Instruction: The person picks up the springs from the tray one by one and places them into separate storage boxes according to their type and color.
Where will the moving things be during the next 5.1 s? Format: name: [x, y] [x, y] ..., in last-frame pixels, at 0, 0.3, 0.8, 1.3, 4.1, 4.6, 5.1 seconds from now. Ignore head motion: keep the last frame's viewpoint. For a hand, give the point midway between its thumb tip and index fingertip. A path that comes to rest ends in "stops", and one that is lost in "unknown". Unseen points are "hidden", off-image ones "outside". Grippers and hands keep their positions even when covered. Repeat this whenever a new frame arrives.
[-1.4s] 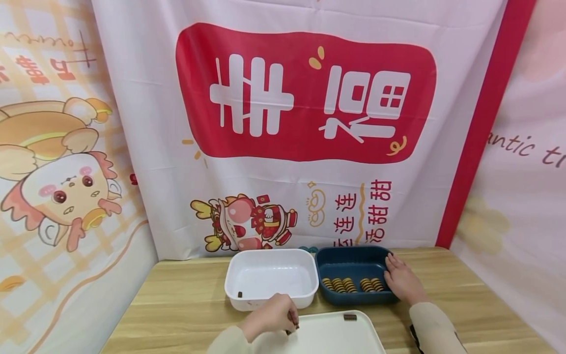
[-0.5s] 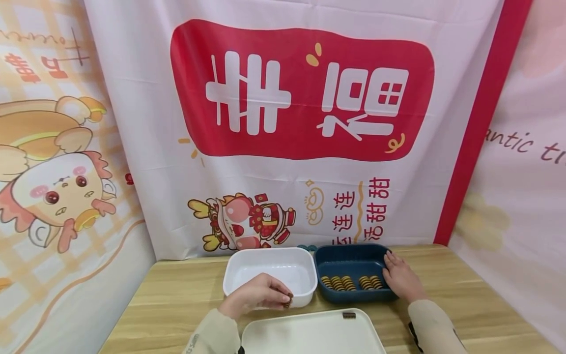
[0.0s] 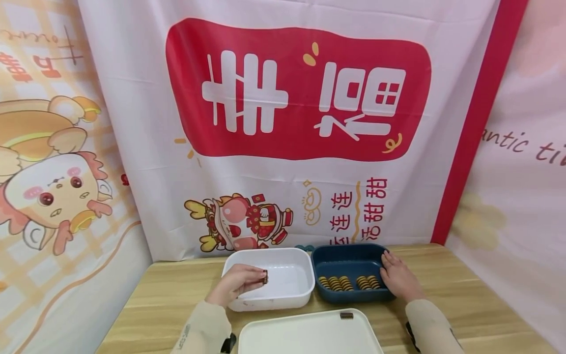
short brown spring: [265, 277] [255, 272] [248, 281] hidden [297, 293] stops
left hand: [262, 274] [252, 271] [244, 275] [243, 272] unknown

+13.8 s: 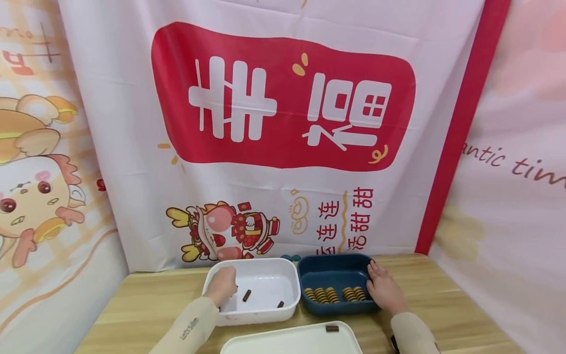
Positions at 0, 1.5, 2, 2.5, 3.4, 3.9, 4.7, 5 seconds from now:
short brown spring: [236, 289] [245, 298] stops
short brown spring: [332, 328] [332, 328] [332, 328] hidden hidden [336, 335] [318, 334] [305, 312]
left hand: [230, 286] [243, 289] [304, 320] [331, 325] [333, 331] [328, 333] [315, 331] [302, 306]

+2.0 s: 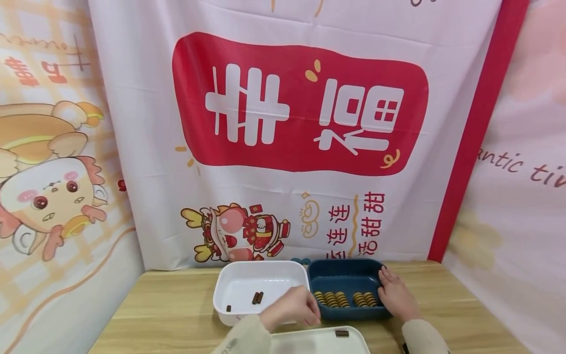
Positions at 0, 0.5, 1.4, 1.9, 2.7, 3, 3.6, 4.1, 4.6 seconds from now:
short brown spring: [342, 332] hidden hidden [345, 339] [328, 336] [315, 313] [287, 276] [261, 258] hidden
left hand: [314, 321] [341, 329] [343, 335] [337, 336] [325, 333] [312, 307] [283, 274] [259, 258] unknown

